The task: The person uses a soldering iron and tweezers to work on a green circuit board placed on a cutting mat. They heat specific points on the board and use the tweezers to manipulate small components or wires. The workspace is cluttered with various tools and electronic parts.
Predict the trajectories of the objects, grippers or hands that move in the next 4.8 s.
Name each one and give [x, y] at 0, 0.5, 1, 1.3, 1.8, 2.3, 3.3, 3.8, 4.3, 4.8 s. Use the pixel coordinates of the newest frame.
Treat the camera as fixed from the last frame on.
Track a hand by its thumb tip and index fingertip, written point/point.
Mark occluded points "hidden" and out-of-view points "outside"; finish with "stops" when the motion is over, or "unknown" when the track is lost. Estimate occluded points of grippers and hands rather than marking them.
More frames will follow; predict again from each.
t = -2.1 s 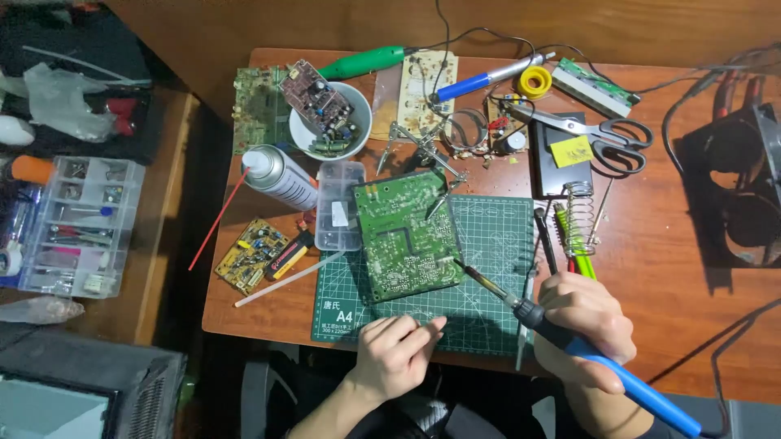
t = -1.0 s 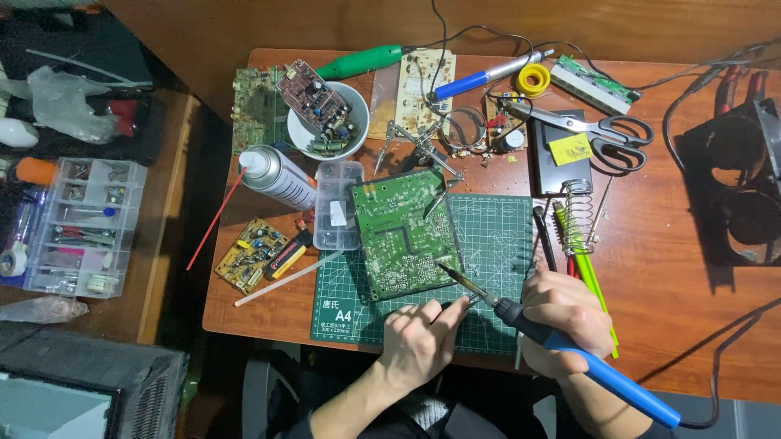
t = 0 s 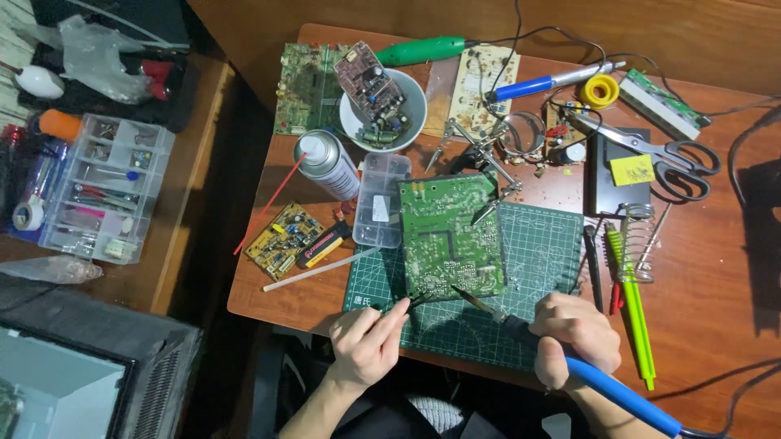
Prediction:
blue-handled soldering iron with black collar: [570, 363] [550, 358] [554, 359] [551, 359] [548, 357] [549, 358] [546, 357] [546, 358] [545, 356] [538, 354]
right hand: [547, 338]/[532, 335] [518, 328]/[520, 340] [523, 326]/[522, 340] [518, 327]/[518, 340] [514, 326]/[523, 343] [518, 328]/[525, 346] [513, 327]/[517, 341] [514, 326]/[520, 341] [515, 324]/[523, 342] [508, 324]/[515, 341]

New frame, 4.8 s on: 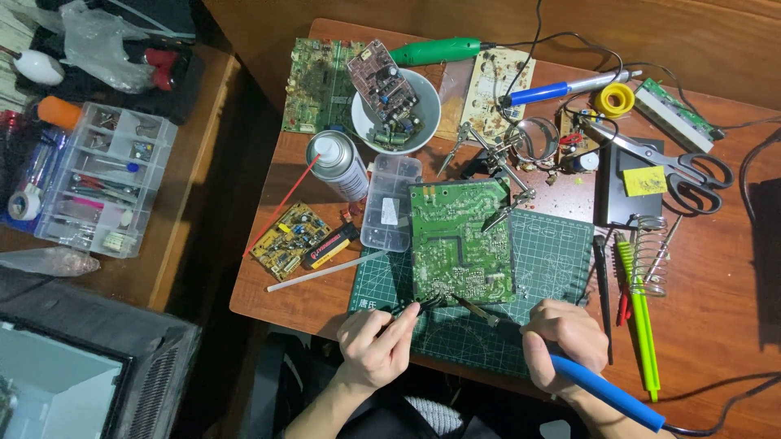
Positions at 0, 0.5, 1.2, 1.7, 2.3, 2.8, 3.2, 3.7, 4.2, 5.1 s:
right hand: [528, 331]/[533, 348] [516, 334]/[519, 344] [514, 335]/[518, 346] [518, 336]/[517, 346] [523, 335]/[523, 345] [517, 337]/[518, 347] [522, 334]/[525, 348] [524, 334]/[524, 347] [522, 337]/[518, 342] [521, 334]/[520, 339]

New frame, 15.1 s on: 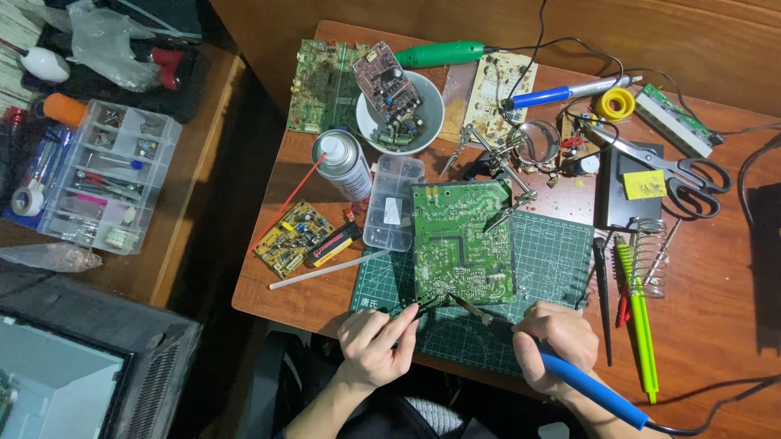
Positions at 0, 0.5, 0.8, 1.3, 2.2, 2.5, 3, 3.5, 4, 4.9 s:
black tweezers: [419, 309] [419, 308] [419, 308] [422, 309] [424, 307] [424, 307] [425, 309] [421, 311] [398, 297] [398, 299]
left hand: [412, 318]/[417, 307] [413, 318]/[417, 307] [413, 318]/[417, 307] [413, 319]/[419, 310] [418, 315]/[424, 307] [418, 316]/[423, 307] [418, 318]/[424, 311] [414, 322]/[417, 310] [397, 305]/[398, 290] [400, 308]/[403, 295]

